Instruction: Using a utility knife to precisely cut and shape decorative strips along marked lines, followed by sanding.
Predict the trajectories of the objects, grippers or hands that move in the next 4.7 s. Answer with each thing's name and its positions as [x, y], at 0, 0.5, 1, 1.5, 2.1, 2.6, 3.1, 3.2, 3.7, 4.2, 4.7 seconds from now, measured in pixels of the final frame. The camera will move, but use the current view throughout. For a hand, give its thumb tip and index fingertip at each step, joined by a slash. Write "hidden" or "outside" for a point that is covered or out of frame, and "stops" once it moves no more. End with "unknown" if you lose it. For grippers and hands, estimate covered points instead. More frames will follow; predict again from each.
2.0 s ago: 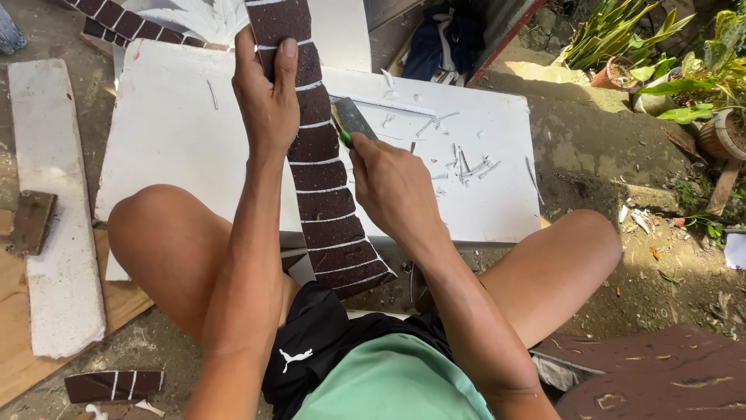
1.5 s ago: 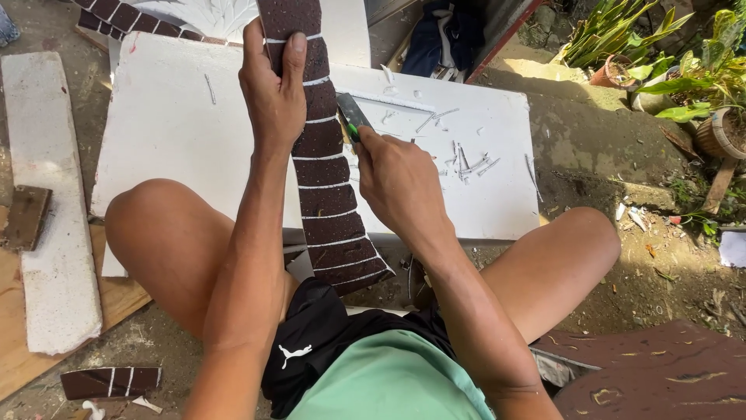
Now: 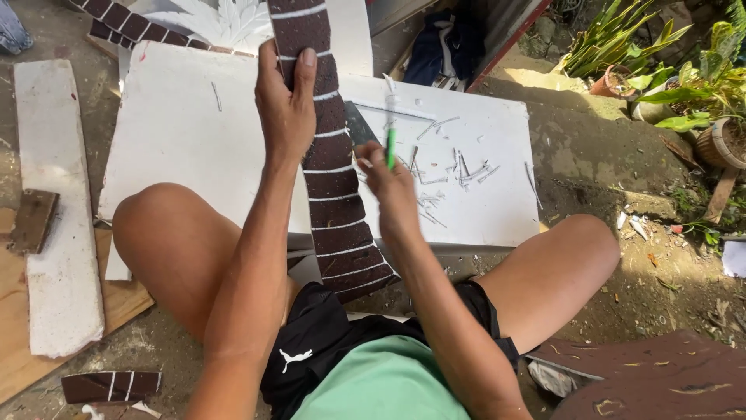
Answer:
long brown foam strip with white lines: [324, 93] [333, 95] [326, 104] stops
green utility knife: [390, 145] [372, 114] [375, 102] [355, 105] [351, 106] [357, 106] [359, 110] [355, 102] [356, 110] [376, 83] [350, 65]
left hand: [310, 55]/[304, 43] [333, 80]/[325, 65] [317, 64]/[311, 61] [314, 67]/[309, 61] [315, 66]/[310, 59] [314, 67]/[309, 59] [314, 69]/[309, 60] [315, 68]/[310, 59] [313, 66]/[306, 58] [314, 70]/[305, 61] [311, 69]/[299, 46]
right hand: [376, 155]/[362, 149] [355, 132]/[353, 110] [374, 121]/[381, 95] [360, 127]/[356, 109] [358, 121]/[359, 115] [366, 120]/[372, 128] [370, 123]/[377, 119] [366, 121]/[369, 107] [365, 126]/[368, 124] [382, 98]/[383, 89] [360, 90]/[359, 57]

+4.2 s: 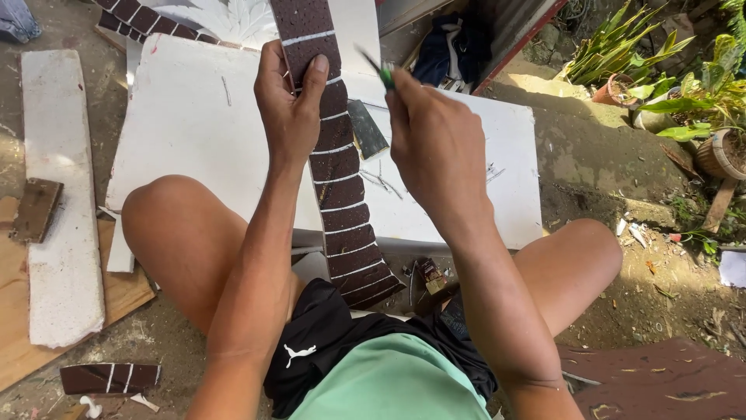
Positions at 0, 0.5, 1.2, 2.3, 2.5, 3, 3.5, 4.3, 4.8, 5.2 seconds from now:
long brown foam strip with white lines: [332, 103] [331, 102] [334, 103] [332, 102] [333, 103] [329, 103] [306, 97] stops
green utility knife: [386, 77] [361, 58] [349, 50] [360, 59] [353, 58] [366, 78] [348, 65] [312, 32] [326, 49] [324, 48]
left hand: [322, 63]/[313, 53] [319, 61]/[307, 38] [326, 63]/[312, 38] [323, 64]/[309, 37] [325, 66]/[312, 36] [317, 62]/[301, 34] [283, 25]/[281, 16] [288, 30]/[283, 21] [291, 35]/[286, 28] [292, 36]/[288, 28]
right hand: [391, 92]/[391, 83] [370, 83]/[370, 50] [359, 66]/[360, 56] [389, 82]/[388, 88] [373, 72]/[379, 81] [378, 93]/[380, 85] [359, 89]/[355, 60] [325, 51]/[325, 31] [346, 70]/[338, 43] [342, 64]/[345, 60]

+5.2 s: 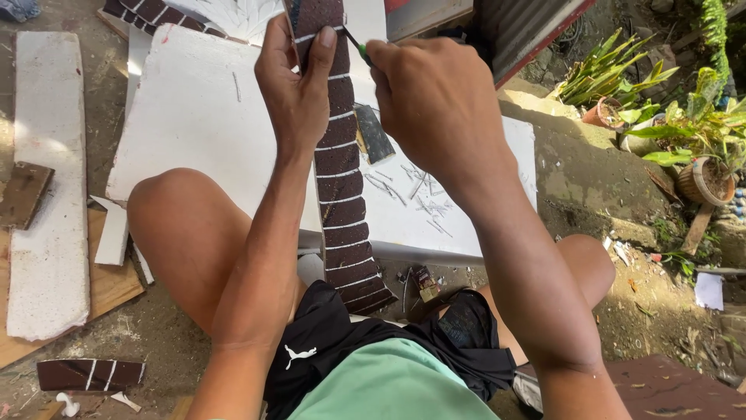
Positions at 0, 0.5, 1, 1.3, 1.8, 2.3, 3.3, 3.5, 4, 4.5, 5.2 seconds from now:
long brown foam strip with white lines: [340, 99] [342, 101] [314, 101] [308, 91] [385, 88] [383, 74] [369, 78] [368, 78] [367, 79] [364, 75] [323, 72]
green utility knife: [364, 51] [362, 66] [454, 187] [435, 171] [439, 115] [432, 123] [415, 141] [414, 144] [409, 143] [403, 157] [467, 180]
left hand: [332, 36]/[326, 29] [331, 36]/[327, 31] outside/[286, 10] outside [393, 95]/[383, 69] [388, 87]/[380, 59] [374, 79]/[366, 54] [372, 79]/[365, 55] [373, 79]/[362, 54] [370, 75]/[357, 49] [319, 70]/[319, 53]
right hand: [380, 68]/[382, 64] [377, 85]/[374, 73] [442, 193]/[433, 188] [416, 177]/[408, 161] [418, 122]/[396, 106] [411, 127]/[408, 152] [412, 163]/[416, 138] [413, 163]/[415, 141] [411, 160]/[411, 140] [404, 174]/[403, 160] [462, 181]/[468, 168]

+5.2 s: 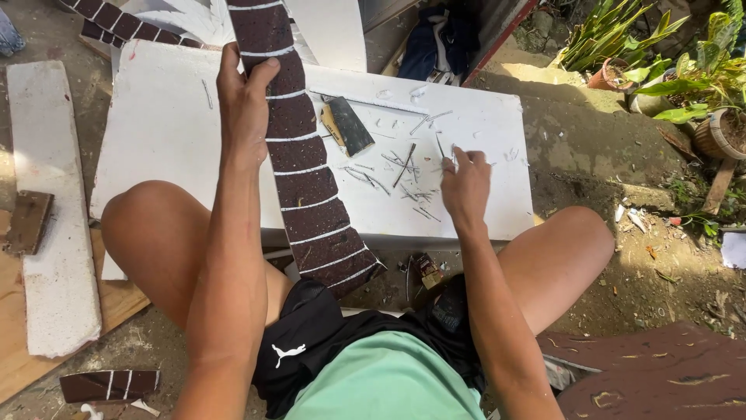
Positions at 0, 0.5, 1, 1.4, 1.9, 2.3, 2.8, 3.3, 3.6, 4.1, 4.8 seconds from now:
long brown foam strip with white lines: [277, 70] [251, 46] [281, 53] [274, 48] [294, 25] [286, 27] [274, 45] [274, 47] [266, 43] [286, 43] [240, 62]
green utility knife: [452, 161] [455, 179] stops
dark sanding block: [346, 126] [315, 108] outside hidden [40, 27] outside outside hidden [265, 93] [272, 25] [339, 226]
left hand: [272, 69]/[270, 52] [269, 71]/[260, 49] [292, 64]/[285, 46] [282, 65]/[273, 46] [315, 66]/[250, 11] [307, 76]/[247, 14] [296, 73]/[239, 11] [288, 61]/[230, 10] [282, 60]/[225, 8] [302, 79]/[251, 26] [231, 46]/[180, 15]
right hand: [449, 163]/[454, 148] [335, 142]/[351, 110] [288, 40]/[291, 2] [296, 152]/[295, 119] [301, 24]/outside outside [286, 23]/outside [380, 141]/[383, 108] [300, 136]/[312, 88] [302, 67]/[323, 26] [365, 254]/[353, 210]

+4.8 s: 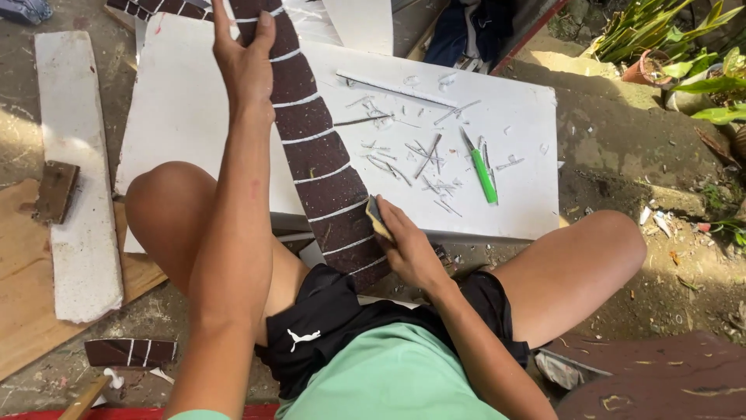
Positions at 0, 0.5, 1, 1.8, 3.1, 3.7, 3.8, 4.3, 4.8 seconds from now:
long brown foam strip with white lines: [274, 41] [333, 26] [319, 23] [299, 24] [449, 57] [317, 17] [288, 15] [289, 3] outside
dark sanding block: [379, 218] [398, 161] [390, 191] [404, 217] outside [370, 57] [374, 116] [438, 160] [401, 149]
left hand: [267, 24]/outside [365, 111]/[338, 90] [358, 110]/[329, 91] [343, 106]/[312, 84] [442, 156]/[410, 93] [336, 75]/[284, 30] [309, 67]/[248, 18] [305, 43]/[276, 4] [189, 10]/[151, 7]
right hand: [385, 243]/[377, 198] [391, 172]/[394, 139] [381, 203]/[383, 169] [399, 235]/[401, 194] outside [350, 66]/[369, 21] [357, 132]/[373, 81] [425, 157]/[421, 138] [526, 113]/[521, 101]

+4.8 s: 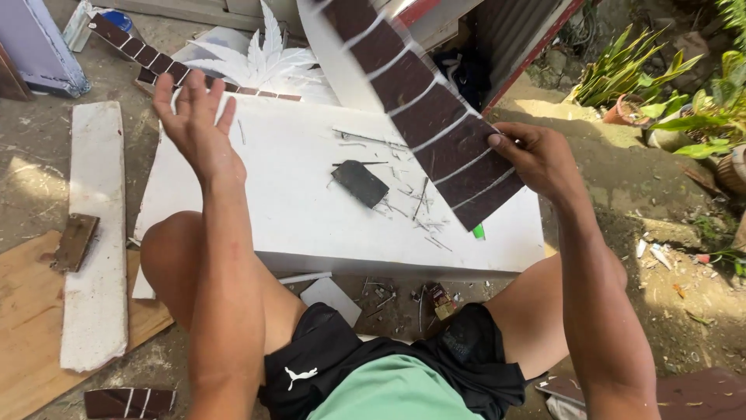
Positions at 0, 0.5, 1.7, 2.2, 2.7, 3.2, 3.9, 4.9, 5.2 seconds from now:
long brown foam strip with white lines: [371, 41] [423, 4] [383, 156] [334, 102] [258, 124] [268, 94] [252, 70] [278, 54] [287, 55]
green utility knife: [478, 230] [478, 230] [539, 179] [476, 189] [451, 200] [471, 190] [458, 193] [405, 196] [401, 207]
left hand: [191, 78]/[162, 77] [369, 149]/[364, 128] [242, 126]/[219, 119] [420, 195]/[403, 197] [361, 153]/[352, 150] [390, 162]/[384, 159] [363, 140]/[359, 142] [338, 145]/[326, 140] [348, 138]/[334, 137]
right hand: [490, 142]/[487, 132] [463, 129]/[453, 124] [573, 153]/[559, 157] [508, 157]/[495, 168] [453, 168]/[448, 184] [430, 174]/[431, 173] [421, 177]/[422, 177] [405, 146]/[394, 148] [374, 209]/[376, 199]

